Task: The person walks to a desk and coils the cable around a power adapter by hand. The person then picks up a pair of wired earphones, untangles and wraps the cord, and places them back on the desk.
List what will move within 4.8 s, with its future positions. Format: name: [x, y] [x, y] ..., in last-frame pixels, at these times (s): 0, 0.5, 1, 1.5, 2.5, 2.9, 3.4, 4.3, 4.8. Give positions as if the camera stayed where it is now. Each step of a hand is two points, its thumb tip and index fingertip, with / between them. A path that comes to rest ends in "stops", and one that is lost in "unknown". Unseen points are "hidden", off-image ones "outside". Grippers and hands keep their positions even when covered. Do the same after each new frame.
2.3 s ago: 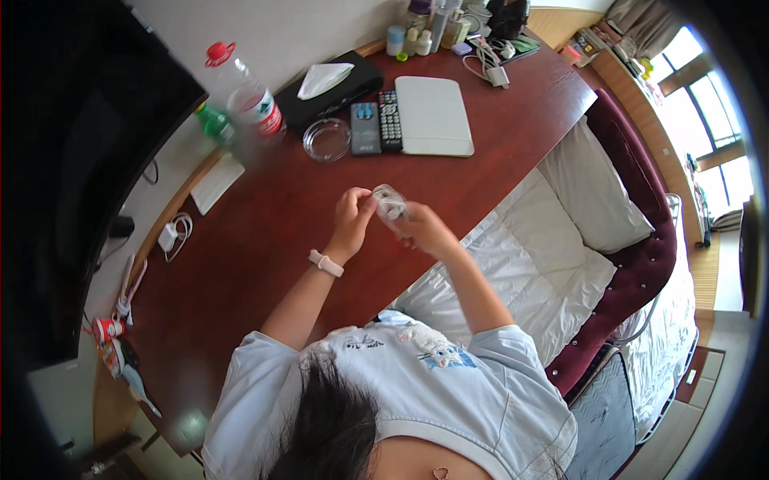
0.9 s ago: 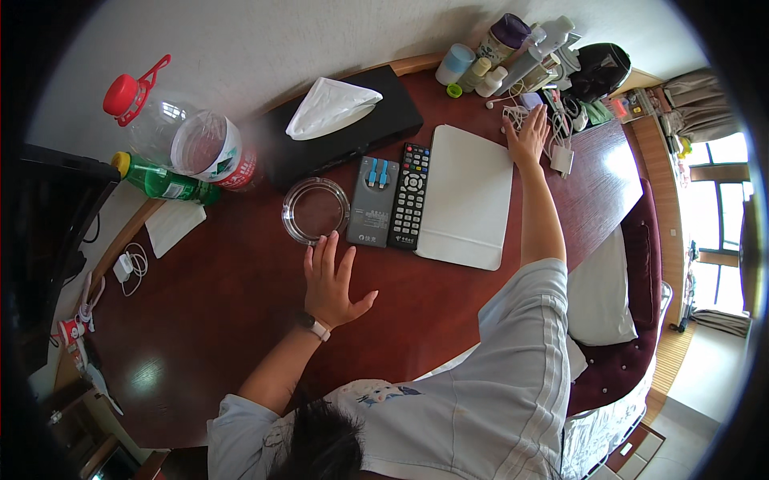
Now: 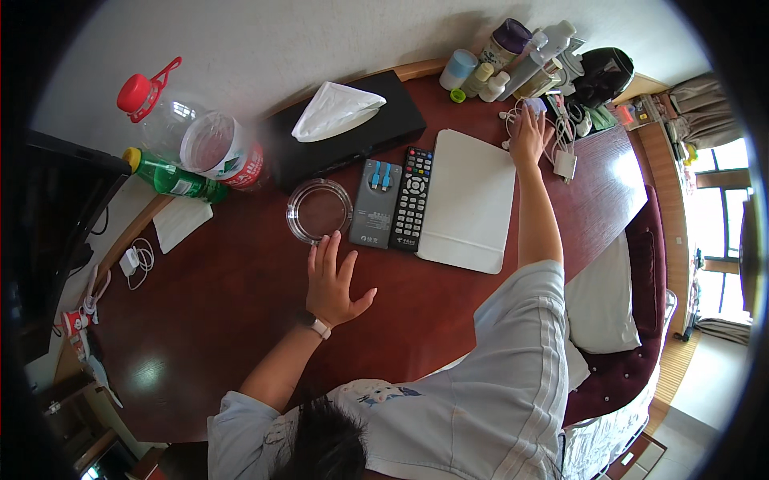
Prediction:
white tablet in a case: [469, 200] [466, 196] [466, 191] [475, 172] [478, 173] [478, 173] [478, 173] [476, 187] [466, 203]
black remote control: [412, 199] [412, 199] [412, 199] [412, 199] [431, 181] [408, 184] [408, 198] stops
right hand: [513, 118]/[524, 104] [421, 242]/[470, 211] [425, 245]/[464, 199] [456, 233]/[478, 181] [429, 220]/[436, 186] [416, 217]/[416, 188] [448, 203]/[467, 179] [464, 239]/[475, 211] [453, 252]/[463, 224]

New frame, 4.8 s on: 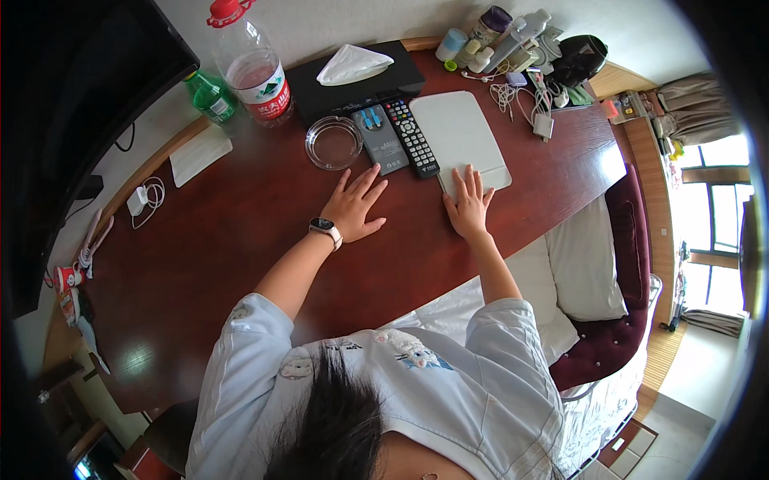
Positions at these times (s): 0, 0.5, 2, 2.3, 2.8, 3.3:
white wired earphones: [502, 94] [502, 94] [551, 308] [374, 232] [196, 199] [237, 323]
white tablet in a case: [459, 142] [461, 139] [454, 168] stops

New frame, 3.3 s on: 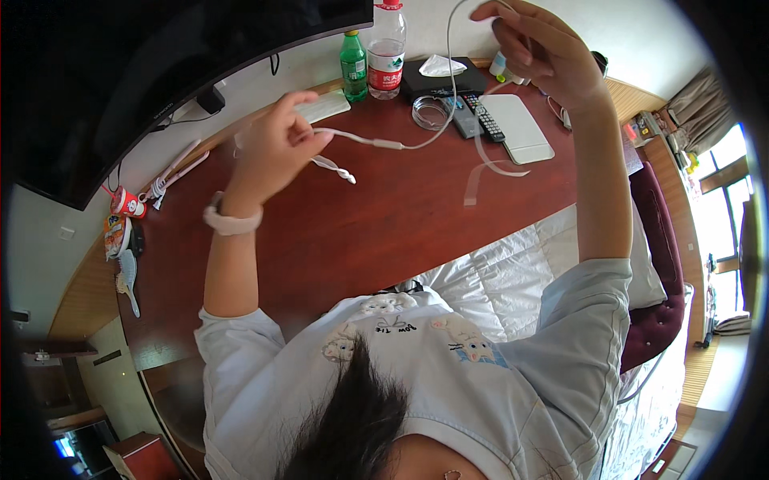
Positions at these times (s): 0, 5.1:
white wired earphones: [402, 145] [436, 36]
left hand: [328, 139]/[314, 99] [442, 23]/[405, 52]
right hand: [507, 6]/[478, 16] [690, 98]/[680, 72]

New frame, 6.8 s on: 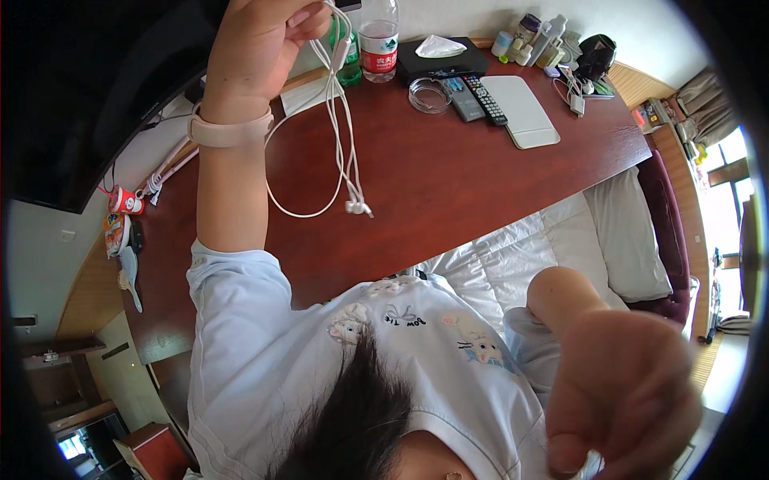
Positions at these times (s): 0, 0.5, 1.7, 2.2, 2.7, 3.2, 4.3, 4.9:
white wired earphones: [334, 108] [372, 109] [358, 171] [374, 170] [413, 143] [466, 149] [497, 153] [555, 80]
left hand: outside/[285, 12] [392, 36]/[337, 49] [379, 197]/[331, 117] [371, 182]/[389, 201] [423, 161]/[426, 177] [489, 159]/[498, 164] [496, 165]/[503, 168] [428, 155]/[416, 130]
right hand: [492, 445]/[570, 422] [344, 108]/[339, 114] [323, 123]/[335, 145] [374, 76]/[376, 106] [425, 155]/[401, 154] [484, 170]/[486, 137] [496, 148]/[487, 142] [553, 84]/[560, 82]

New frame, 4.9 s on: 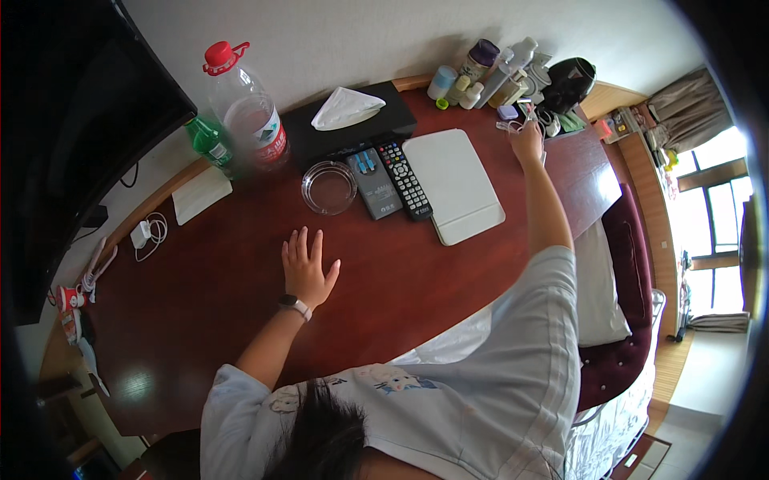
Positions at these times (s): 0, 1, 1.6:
white wired earphones: [513, 126] [487, 137] [497, 129]
right hand: [509, 132]/[519, 127] [482, 142]/[497, 129] [481, 128]/[497, 121]

